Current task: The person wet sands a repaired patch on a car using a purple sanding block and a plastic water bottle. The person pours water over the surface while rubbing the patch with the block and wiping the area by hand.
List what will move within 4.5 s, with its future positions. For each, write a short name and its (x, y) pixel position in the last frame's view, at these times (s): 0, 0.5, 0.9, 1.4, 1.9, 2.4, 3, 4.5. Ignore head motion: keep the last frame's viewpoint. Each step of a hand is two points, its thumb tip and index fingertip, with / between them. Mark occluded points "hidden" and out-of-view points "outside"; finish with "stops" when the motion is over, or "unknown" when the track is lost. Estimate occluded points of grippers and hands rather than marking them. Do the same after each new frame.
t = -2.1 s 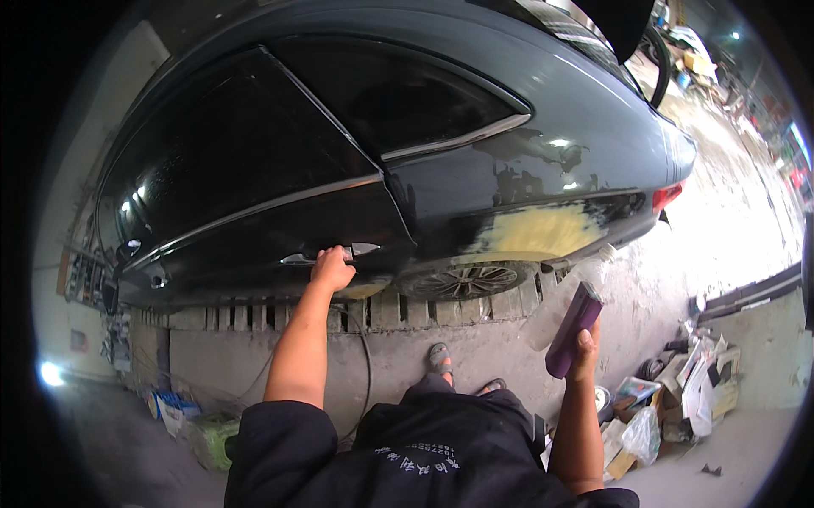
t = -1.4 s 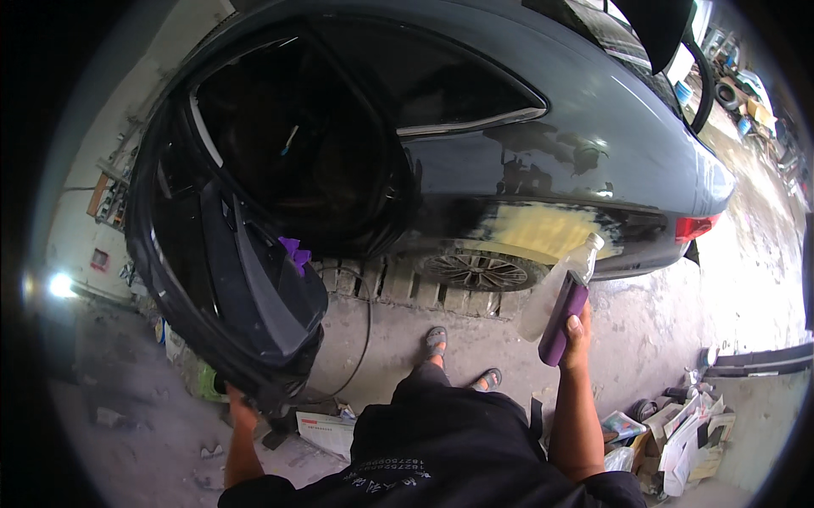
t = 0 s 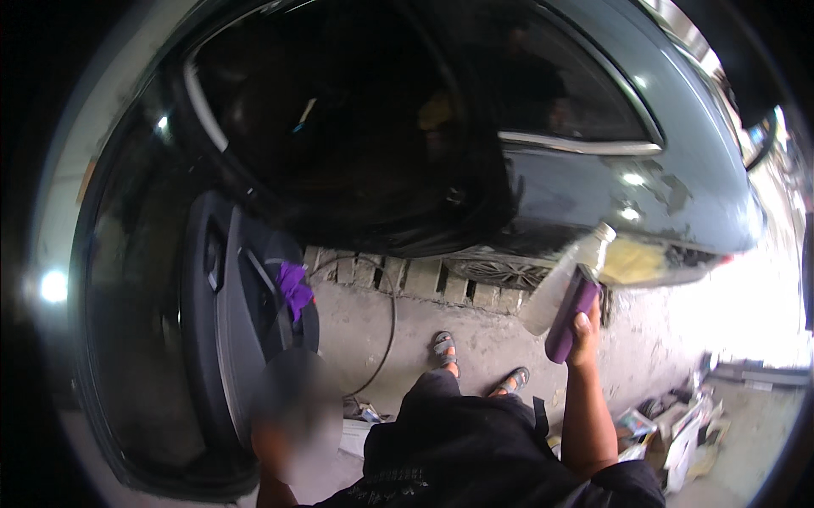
dark car door: (203, 324) (236, 261) (236, 261) hidden hidden hidden hidden hidden
purple sanding block: (571, 314) (560, 334) (588, 327) (531, 325) (476, 322) (467, 296) (445, 304) (475, 311)
clear plastic water bottle: (560, 286) (554, 305) (582, 314) (536, 304) (480, 309) (462, 291) (443, 298) (489, 297)
left hand: (279, 431)/(275, 425) (387, 275)/(399, 256) (535, 224)/(562, 222) (549, 228)/(587, 227) (533, 218)/(573, 220) (477, 185)/(513, 193) (458, 231)/(490, 239) (506, 236)/(542, 242)
right hand: (579, 315)/(583, 277) (580, 323)/(560, 291) (611, 323)/(585, 289) (553, 326)/(540, 287) (497, 325)/(490, 288) (491, 302)/(486, 262) (465, 308)/(460, 273) (494, 319)/(496, 275)

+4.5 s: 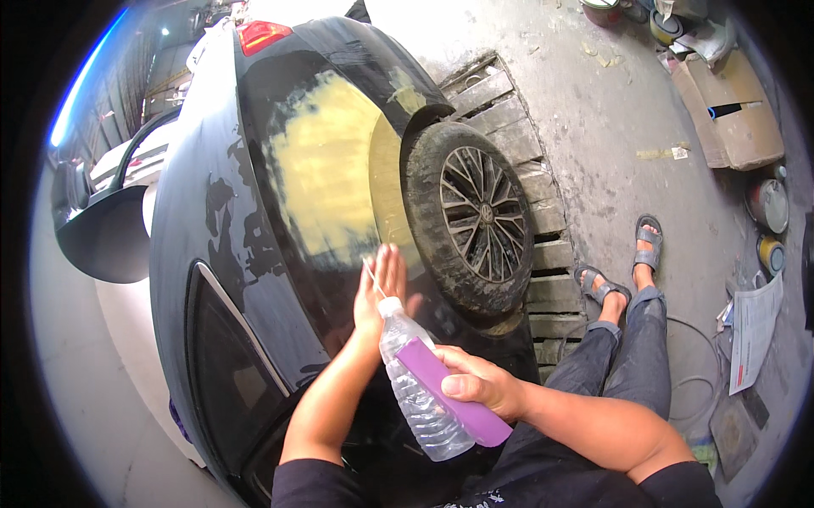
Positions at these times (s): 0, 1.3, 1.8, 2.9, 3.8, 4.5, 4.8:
purple sanding block: (453, 392) (375, 229) (377, 220) (437, 296) (343, 242) (307, 197) (301, 233)
clear plastic water bottle: (422, 384) (334, 226) (342, 217) (400, 308) (193, 253) (192, 238) (189, 233)
left hand: (413, 297)/(394, 252) (325, 114)/(288, 96) (323, 112)/(296, 88) (396, 326)/(375, 280) (195, 263)/(198, 233) (185, 242)/(203, 217) (188, 234)/(206, 214)
right hand: (440, 380)/(408, 362) (356, 194)/(333, 227) (365, 187)/(343, 217) (413, 266)/(394, 289) (330, 263)/(334, 219) (294, 195)/(295, 165) (290, 232)/(290, 201)

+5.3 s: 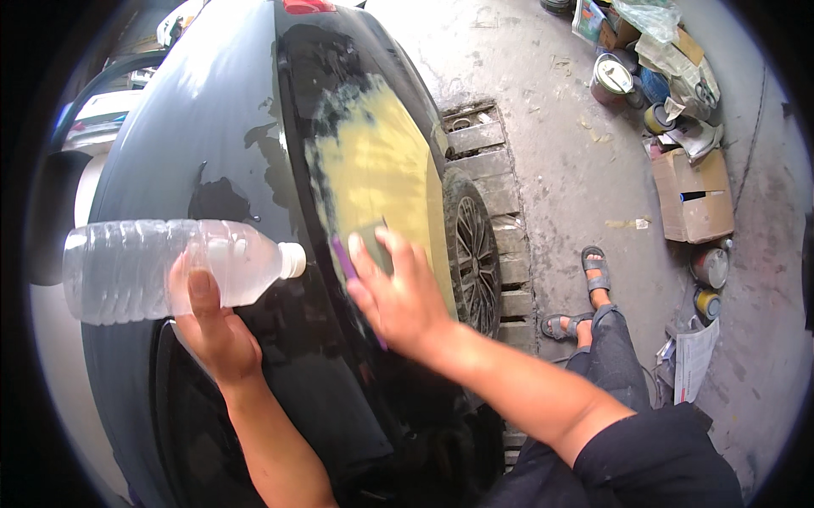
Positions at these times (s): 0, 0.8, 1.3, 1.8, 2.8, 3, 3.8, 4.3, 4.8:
purple sanding block: (374, 277) (381, 173) (378, 220) (397, 270) (393, 238) (354, 156) (392, 188) (391, 173) (399, 146)
clear plastic water bottle: (175, 268) (178, 282) (176, 292) (174, 303) (188, 313) (192, 319) (208, 311) (216, 303) (227, 298)
left hand: (184, 274)/(201, 238) (197, 289)/(190, 242) (199, 295)/(185, 248) (209, 298)/(190, 246) (238, 293)/(188, 247) (238, 294)/(184, 255) (257, 308)/(196, 256) (261, 311)/(200, 254) (269, 310)/(208, 254)
right hand: (355, 273)/(359, 230) (360, 173)/(371, 139) (358, 210)/(369, 174) (373, 250)/(382, 211) (370, 217)/(381, 182) (338, 155)/(353, 124) (376, 168)/(388, 140) (374, 152)/(388, 128) (391, 132)/(403, 121)

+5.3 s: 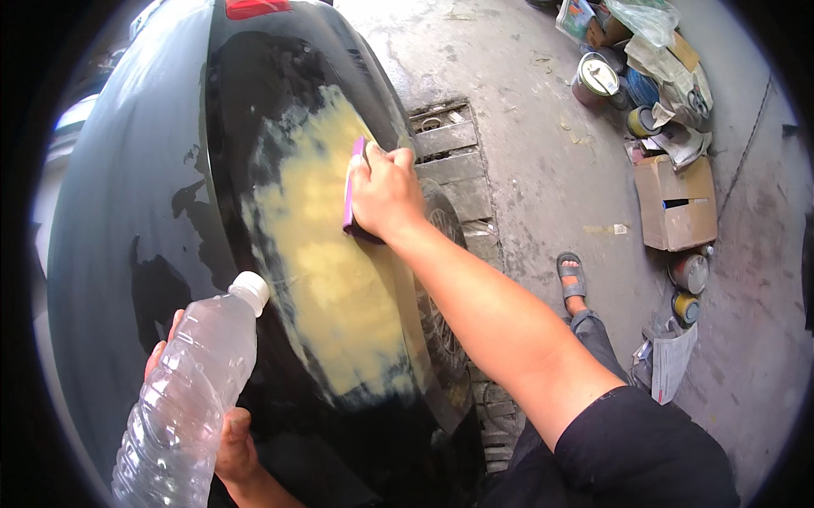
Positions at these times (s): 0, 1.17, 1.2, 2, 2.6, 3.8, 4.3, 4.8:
purple sanding block: (364, 189) (389, 327) (389, 326) (360, 251) (340, 295) (390, 210) (385, 230) (366, 258)
left hand: (230, 418)/(164, 349) (186, 401)/(164, 361) (186, 402)/(164, 361) (238, 422)/(162, 348) (239, 415)/(161, 351) (236, 400)/(169, 348) (243, 413)/(165, 340) (245, 412)/(162, 342)
right hand: (358, 175)/(373, 161) (373, 308)/(382, 267) (373, 306)/(383, 265) (340, 246)/(347, 202) (320, 286)/(325, 237) (376, 203)/(389, 177) (368, 224)/(379, 189) (352, 253)/(360, 211)

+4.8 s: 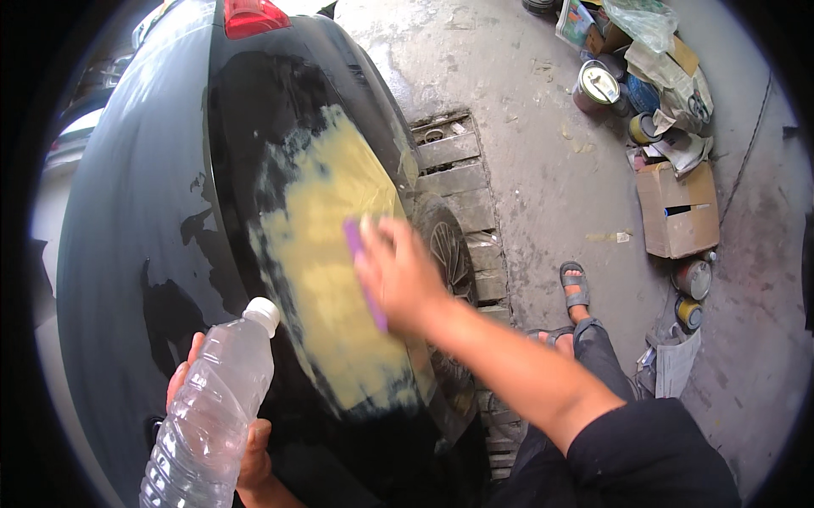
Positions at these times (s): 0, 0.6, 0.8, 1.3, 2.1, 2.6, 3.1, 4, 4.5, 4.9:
purple sanding block: (378, 272) (383, 310) (321, 204) (306, 196) (280, 210) (298, 251) (339, 341) (375, 411) (385, 397) (396, 404)
clear plastic water bottle: (212, 409) (209, 410) (219, 400) (214, 407) (204, 420) (199, 433) (170, 419) (168, 375) (173, 358) (183, 363)
left hand: (260, 424)/(177, 355) (258, 431)/(173, 360) (267, 424)/(171, 358) (267, 426)/(173, 358) (257, 424)/(170, 357) (254, 428)/(169, 358) (212, 426)/(169, 362) (203, 396)/(178, 341) (199, 386)/(178, 333) (220, 397)/(193, 335)
right hand: (363, 267)/(371, 225) (364, 288)/(374, 247) (310, 196)/(325, 160) (288, 192)/(305, 156) (258, 207)/(268, 164) (279, 247)/(287, 202) (325, 337)/(327, 295) (349, 410)/(351, 378) (355, 385)/(362, 353) (373, 386)/(381, 352)

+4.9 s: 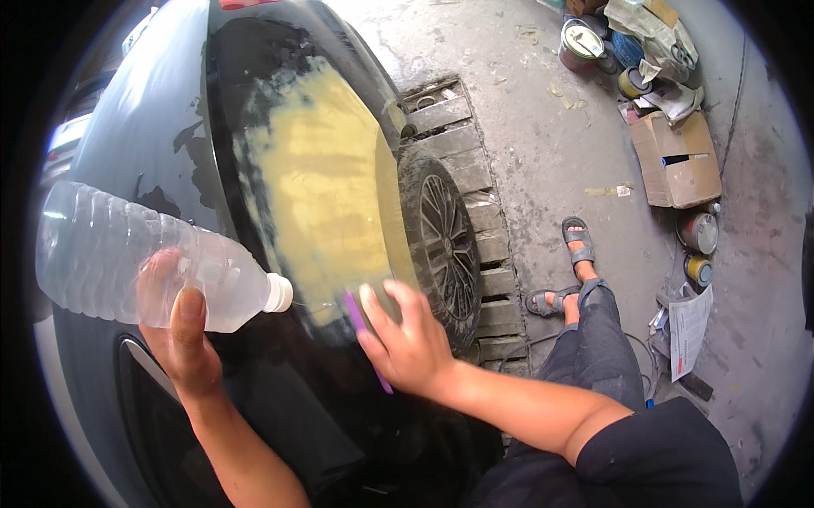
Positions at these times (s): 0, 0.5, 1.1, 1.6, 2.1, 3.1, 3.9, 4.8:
purple sanding block: (382, 333) (395, 318) (392, 257) (437, 305) (421, 301) (416, 282) (419, 266) (418, 261)
clear plastic water bottle: (155, 264) (162, 266) (179, 263) (206, 298) (255, 310) (242, 305) (249, 294) (245, 304)
left hand: (182, 295)/(171, 245) (193, 301)/(177, 250) (206, 296)/(185, 243) (237, 335)/(191, 259) (283, 358)/(226, 260) (258, 359)/(211, 264) (261, 347)/(215, 256) (267, 355)/(216, 257)
right hand: (357, 313)/(363, 270) (372, 298)/(376, 257) (376, 250)/(379, 211) (430, 320)/(436, 274) (414, 316)/(415, 279) (406, 309)/(406, 271) (408, 289)/(410, 252) (413, 287)/(415, 247)

